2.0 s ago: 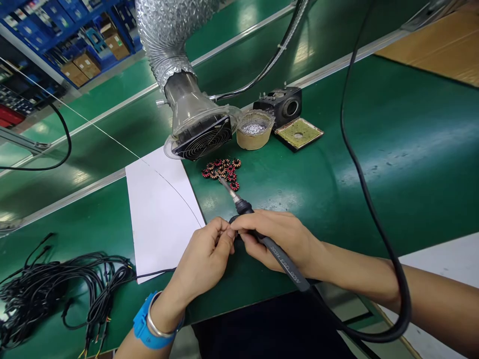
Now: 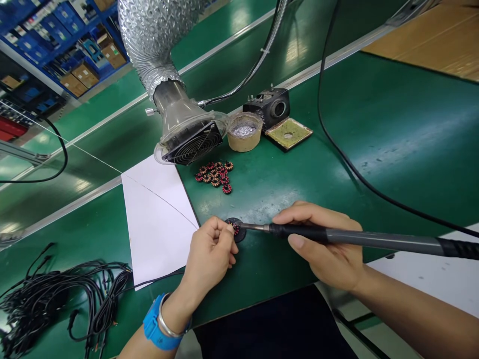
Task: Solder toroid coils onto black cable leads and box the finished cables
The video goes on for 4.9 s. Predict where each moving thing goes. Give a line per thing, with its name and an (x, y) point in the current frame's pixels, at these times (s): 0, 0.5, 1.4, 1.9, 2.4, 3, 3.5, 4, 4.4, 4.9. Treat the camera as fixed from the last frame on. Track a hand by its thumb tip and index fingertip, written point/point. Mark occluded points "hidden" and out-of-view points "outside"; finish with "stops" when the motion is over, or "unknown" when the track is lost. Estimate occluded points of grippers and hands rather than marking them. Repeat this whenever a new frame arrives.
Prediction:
soldering iron: (333, 235) (339, 241) (343, 182) (308, 166) (254, 235) (253, 215) (253, 229) (253, 224) stops
black cable with stripped leads: (155, 279) (156, 279) (152, 278) (150, 278) (151, 277) (138, 280) stops
thin silver solder wire: (150, 190) (151, 192) (148, 184) (144, 185) (136, 176) (116, 163) (128, 154) (127, 158) (127, 158) (120, 157)
left hand: (234, 226)/(232, 237) (233, 225)/(231, 238) (226, 224)/(230, 236) (233, 239)/(225, 232) (229, 243)/(229, 228) (218, 239)/(222, 239) (218, 246)/(229, 243) stops
right hand: (289, 233)/(278, 227) (295, 238)/(282, 228) (289, 180)/(277, 162) (274, 157)/(265, 140) (241, 231)/(234, 235) (230, 230)/(224, 219) (233, 235)/(221, 234) (237, 240)/(222, 228) (237, 244)/(221, 229) (231, 244)/(219, 223)

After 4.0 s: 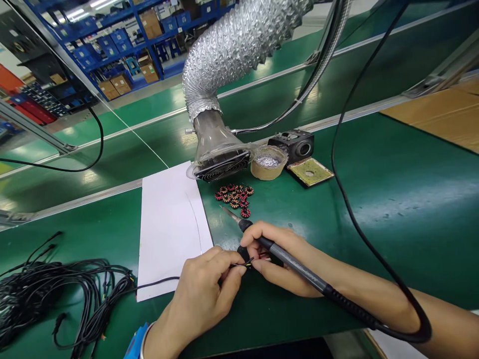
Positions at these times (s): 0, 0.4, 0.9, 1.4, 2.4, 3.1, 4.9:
soldering iron: (278, 252) (279, 252) (277, 250) (284, 252) (278, 259) (171, 192) (316, 222)
black cable with stripped leads: (156, 282) (156, 282) (156, 285) (154, 284) (171, 280) (118, 212) (121, 213)
red and copper toroid coil: (263, 259) (266, 259) (262, 257) hidden hidden hidden (180, 183)
thin silver solder wire: (166, 166) (166, 166) (162, 164) (160, 164) (92, 200) (82, 179) (113, 193)
left hand: (240, 267)/(245, 266) (239, 268)/(244, 265) (239, 266)/(246, 267) (239, 266)/(246, 265) (116, 306)/(123, 304) (93, 222)/(88, 219) (89, 312)/(90, 320)
right hand: (259, 266)/(246, 250) (258, 271)/(244, 252) (253, 269)/(243, 245) (253, 266)/(247, 245) (256, 252)/(247, 260) (159, 193)/(160, 185) (282, 205)/(284, 203)

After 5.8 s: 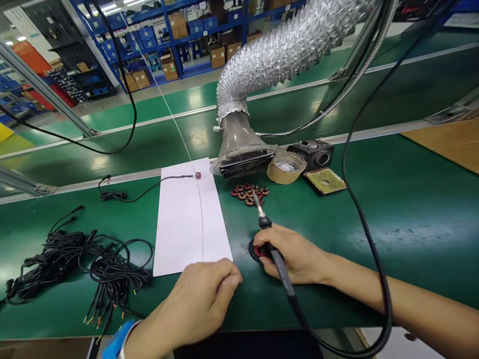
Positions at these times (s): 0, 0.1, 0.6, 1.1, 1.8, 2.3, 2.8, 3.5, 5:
soldering iron: (275, 254) (275, 254) (280, 253) (296, 247) (309, 253) (285, 255) (296, 241) (289, 241) (278, 258)
left hand: (232, 274)/(235, 289) (243, 257)/(245, 270) (247, 244)/(250, 256) (258, 244)/(253, 254) (260, 252)/(255, 259) (259, 254)/(254, 257) (260, 251)/(256, 259) (258, 240)/(251, 251) (255, 249)/(254, 251)
right hand: (268, 254)/(261, 251) (268, 253)/(260, 250) (270, 251)/(262, 245) (283, 247)/(276, 240) (287, 247)/(283, 246) (274, 243)/(264, 246) (283, 237)/(271, 227) (279, 239)/(269, 228) (277, 256)/(258, 247)

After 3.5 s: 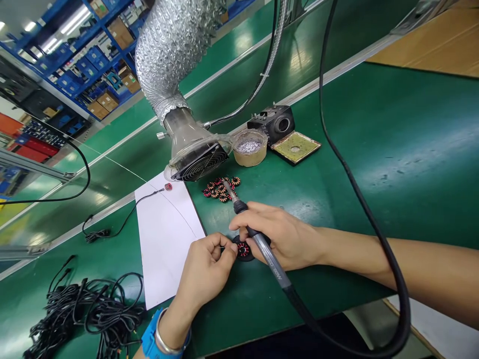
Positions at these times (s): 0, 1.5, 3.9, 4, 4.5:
soldering iron: (259, 240) (249, 266) hidden (146, 324) (215, 275)
black cable with stripped leads: hidden hidden outside outside (52, 342)
thin silver solder wire: (148, 183) (142, 184) outside outside (57, 205)
left hand: (235, 245)/(232, 258) (234, 255)/(235, 257) outside outside outside/(23, 338)
right hand: (250, 241)/(234, 233) (249, 262)/(226, 261) unknown

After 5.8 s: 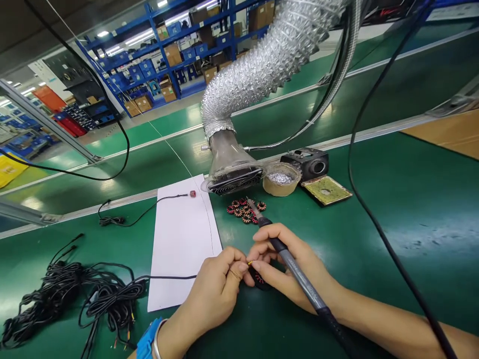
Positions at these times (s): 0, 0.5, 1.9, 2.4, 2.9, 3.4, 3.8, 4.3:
soldering iron: (287, 259) (285, 262) (284, 271) (289, 272) (268, 287) (284, 283) (281, 293) (371, 299)
thin silver solder wire: (185, 167) (184, 166) (173, 176) (182, 176) (181, 177) (162, 194) (167, 191) (173, 191)
left hand: (246, 261)/(249, 274) (246, 269)/(247, 274) (241, 260)/(244, 267) (243, 264)/(241, 277) (248, 280)/(251, 283) (246, 268)/(244, 281) (248, 269)/(248, 281) (253, 272)/(252, 280)
right hand: (255, 261)/(256, 244) (254, 265)/(258, 248) (251, 266)/(257, 256) (258, 271)/(258, 262) (251, 275)/(241, 277) (258, 268)/(250, 267) (261, 273)/(249, 275) (333, 288)/(308, 263)

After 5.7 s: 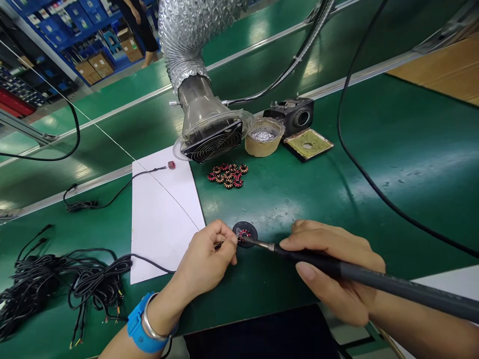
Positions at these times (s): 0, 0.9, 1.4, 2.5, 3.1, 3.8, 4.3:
soldering iron: (348, 271) (342, 261) (273, 261) (319, 259) (385, 273) (382, 285) (390, 287)
thin silver solder wire: (146, 171) (148, 171) (148, 179) (148, 186) (154, 192) (156, 194) (158, 196)
left hand: (235, 237)/(235, 246) (236, 237)/(235, 247) (237, 240)/(236, 252) (239, 238)/(238, 252) (240, 241)/(241, 253) stops
right hand: (299, 259)/(282, 250) (291, 238)/(279, 220) (250, 242)/(236, 248) (277, 238)/(263, 230) (320, 261)/(304, 250) (321, 273)/(304, 261) (325, 273)/(309, 260)

